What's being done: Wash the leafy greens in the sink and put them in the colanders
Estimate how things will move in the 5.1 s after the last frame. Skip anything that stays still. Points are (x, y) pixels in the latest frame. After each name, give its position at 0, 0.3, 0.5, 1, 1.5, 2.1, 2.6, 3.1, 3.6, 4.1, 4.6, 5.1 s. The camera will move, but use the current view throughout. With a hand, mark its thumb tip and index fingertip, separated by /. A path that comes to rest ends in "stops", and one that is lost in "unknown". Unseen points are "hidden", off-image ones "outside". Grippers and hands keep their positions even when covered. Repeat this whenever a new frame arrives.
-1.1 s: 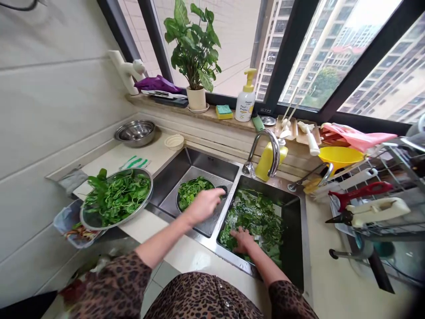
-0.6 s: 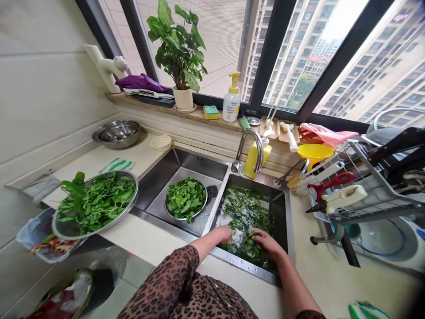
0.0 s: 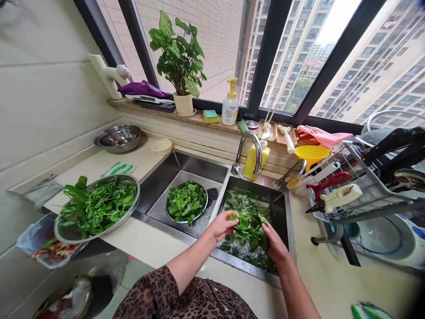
bunch of leafy greens: (249, 229) (245, 231) (247, 225) (239, 240) (252, 226) (250, 226) (252, 226) (253, 223) (249, 221) (248, 227) (241, 231) (243, 228)
left hand: (241, 221)/(238, 217) (244, 222)/(242, 226) (240, 222)/(238, 220) (232, 237)/(233, 237) (249, 226)/(245, 213) (245, 222)/(241, 216) (241, 218)/(236, 212) (251, 230)/(243, 222) (247, 222)/(243, 212) (242, 220)/(238, 216) (235, 219)/(232, 212) (236, 215)/(233, 218)
right hand: (260, 223)/(256, 214) (251, 226)/(252, 221) (257, 224)/(257, 220) (246, 245)/(247, 243) (260, 224)/(257, 222) (263, 222)/(259, 215) (269, 217)/(270, 220) (264, 214)/(265, 216) (252, 220)/(252, 219) (258, 219)/(257, 221) (257, 233)/(256, 222) (254, 227)/(255, 227)

